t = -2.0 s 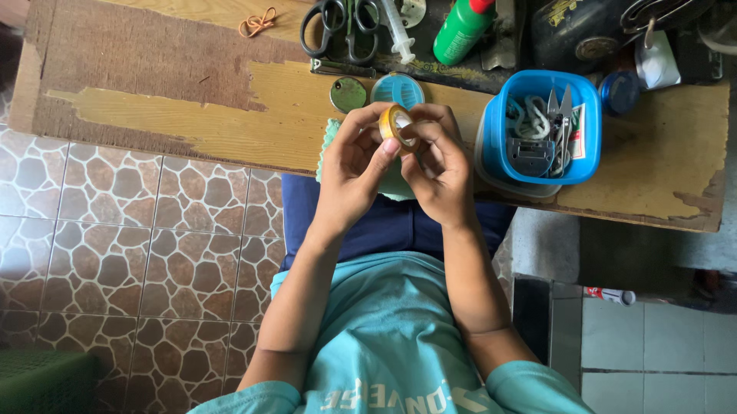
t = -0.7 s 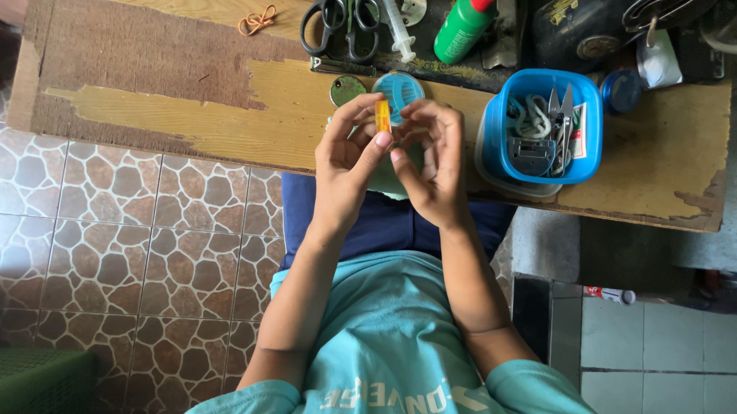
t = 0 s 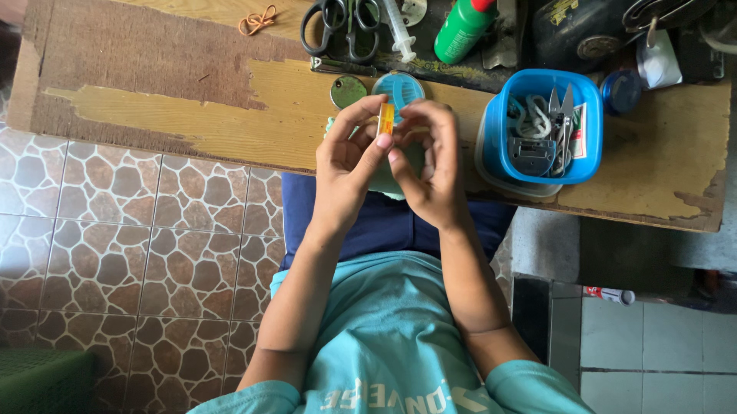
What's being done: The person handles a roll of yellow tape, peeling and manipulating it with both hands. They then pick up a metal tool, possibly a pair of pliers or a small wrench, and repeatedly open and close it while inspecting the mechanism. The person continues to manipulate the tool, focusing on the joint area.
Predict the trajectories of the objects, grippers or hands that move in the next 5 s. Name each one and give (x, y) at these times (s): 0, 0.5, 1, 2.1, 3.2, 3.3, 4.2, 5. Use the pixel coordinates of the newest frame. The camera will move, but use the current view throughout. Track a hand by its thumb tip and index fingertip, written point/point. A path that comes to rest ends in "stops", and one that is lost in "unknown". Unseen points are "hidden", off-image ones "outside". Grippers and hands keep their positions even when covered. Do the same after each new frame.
left hand: (389, 139)/(380, 99) (389, 139)/(380, 100) (388, 139)/(378, 100) (388, 134)/(359, 76) (382, 134)/(361, 86) (382, 135)/(361, 86) (381, 135)/(360, 86) (373, 128)/(373, 89)
right hand: (393, 151)/(410, 110) (390, 151)/(407, 107) (391, 153)/(404, 119) (389, 155)/(387, 125) (389, 158)/(390, 117) (387, 158)/(389, 121) (385, 160)/(383, 127) (384, 159)/(383, 115)

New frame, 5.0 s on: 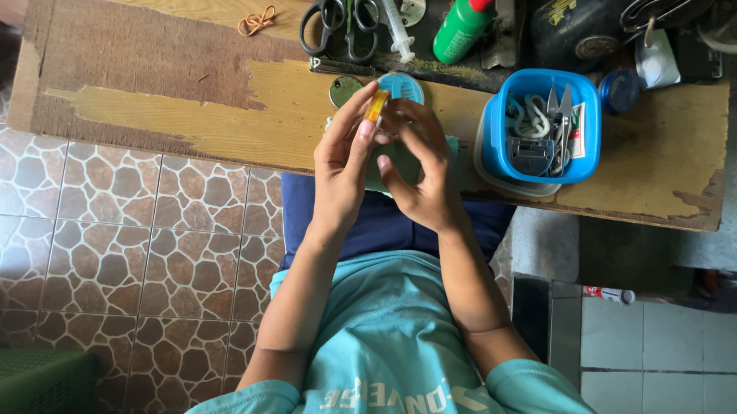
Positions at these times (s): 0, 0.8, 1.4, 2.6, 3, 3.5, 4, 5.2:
roll of yellow tape: (378, 113) (376, 117) (378, 124) (379, 127) (379, 128) (378, 137) (377, 146) (400, 131)
left hand: (372, 127)/(372, 87) (368, 125)/(373, 90) (365, 125)/(374, 95) (369, 127)/(378, 100) (371, 128)/(380, 101) (369, 130)/(382, 117) (376, 138)/(383, 130) (398, 151)/(398, 119)
right hand: (383, 158)/(382, 113) (383, 158)/(378, 124) (380, 161)/(375, 129) (380, 164)/(374, 131) (382, 160)/(375, 137) (382, 166)/(375, 140) (382, 180)/(375, 146) (397, 159)/(399, 131)

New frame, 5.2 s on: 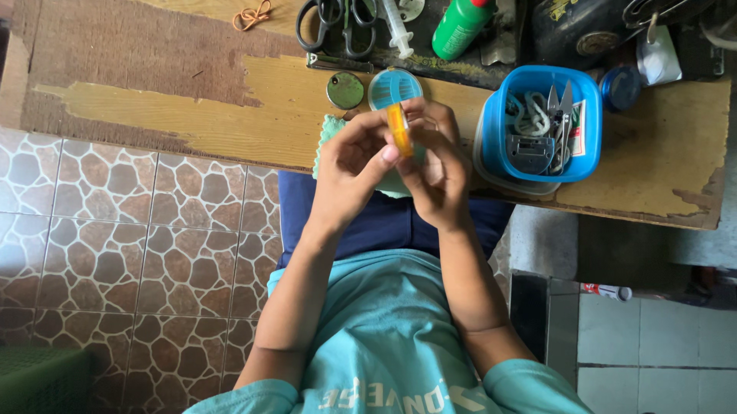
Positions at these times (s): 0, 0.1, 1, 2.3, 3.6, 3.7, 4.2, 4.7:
left hand: (397, 150)/(398, 118) (397, 148)/(394, 113) (380, 131)/(388, 111) (386, 145)/(377, 99) (377, 160)/(387, 107) (376, 159)/(388, 108) (373, 151)/(391, 107) (388, 145)/(392, 112)
right hand: (397, 159)/(398, 130) (397, 155)/(399, 125) (410, 158)/(395, 137) (389, 156)/(400, 111) (380, 165)/(401, 113) (379, 166)/(402, 116) (382, 166)/(402, 119) (413, 157)/(424, 100)

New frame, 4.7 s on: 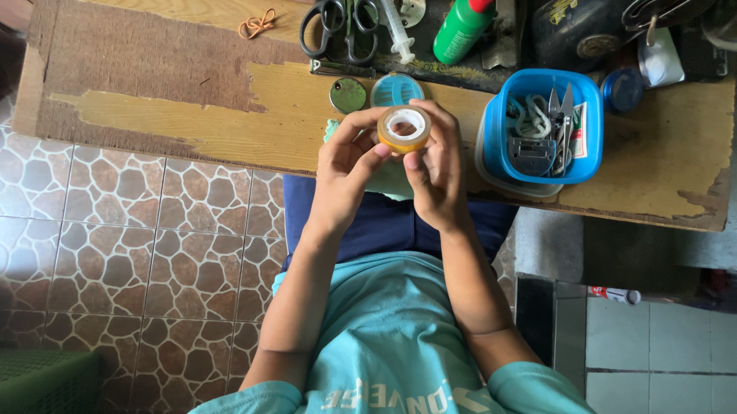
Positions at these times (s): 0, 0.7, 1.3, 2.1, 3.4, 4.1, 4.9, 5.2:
roll of yellow tape: (404, 129) (410, 131) (419, 138) (406, 131) (407, 138) (407, 137) (414, 133) (417, 127)
left hand: (387, 149)/(391, 116) (397, 155)/(393, 131) (404, 169)/(403, 143) (388, 150)/(397, 135) (385, 157)/(399, 130) (386, 148)/(398, 125) (392, 154)/(395, 118) (396, 153)/(392, 145)

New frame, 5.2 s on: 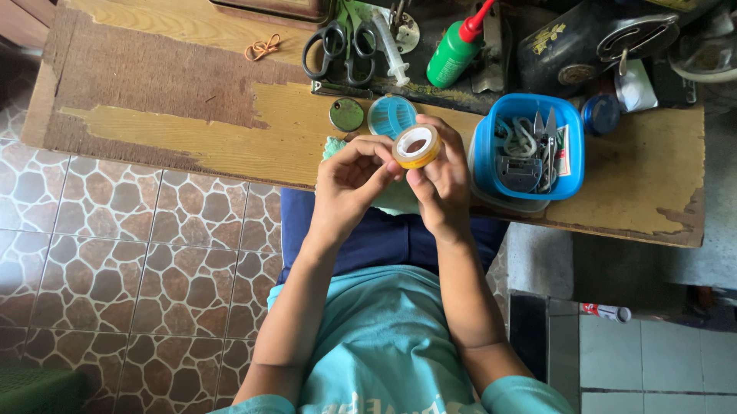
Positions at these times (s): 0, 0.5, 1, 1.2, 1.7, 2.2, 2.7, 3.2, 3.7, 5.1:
left hand: (396, 169)/(392, 162) (396, 166)/(393, 155) (399, 168)/(395, 161) (397, 167)/(394, 162) (396, 168)/(392, 166) (396, 168)/(391, 140) (393, 164)/(392, 143) (397, 167)/(392, 145) (395, 168)/(389, 159) (381, 152)/(383, 133)
right hand: (412, 173)/(427, 122) (412, 175)/(430, 122) (409, 175)/(430, 122) (406, 174)/(427, 123) (408, 176)/(426, 128) (414, 176)/(423, 130) (418, 177)/(422, 136) (424, 175)/(420, 138) (418, 175)/(417, 136) (419, 168)/(428, 113)

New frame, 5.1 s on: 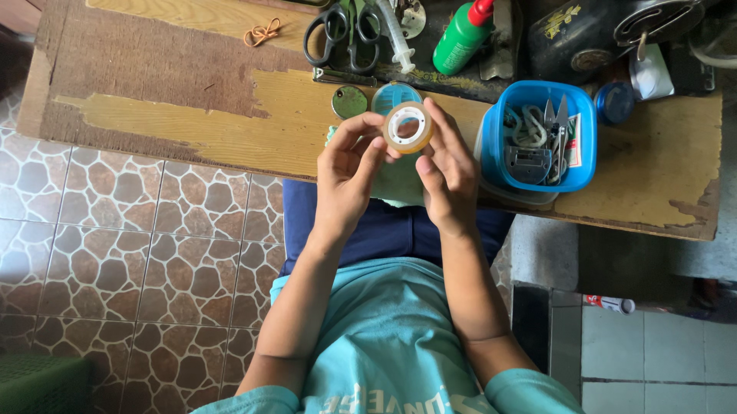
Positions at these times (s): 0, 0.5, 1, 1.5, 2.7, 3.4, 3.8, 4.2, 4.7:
roll of yellow tape: (408, 127) (394, 153) (387, 143) (400, 131) (386, 109) (400, 113) stops
left hand: (382, 142)/(385, 123) (394, 150)/(397, 131) (373, 138)/(367, 123) (392, 143)/(382, 109) (372, 141)/(364, 124) (387, 143)/(380, 126) (423, 152)/(420, 140) (497, 187)/(506, 163) (497, 184)/(500, 165)
right hand: (422, 159)/(431, 101) (404, 151)/(413, 129) (390, 159)/(403, 133) (397, 154)/(420, 132) (387, 130)/(400, 114) (405, 186)/(406, 170) (424, 204)/(426, 183) (550, 172)/(561, 161) (529, 156)/(550, 146)

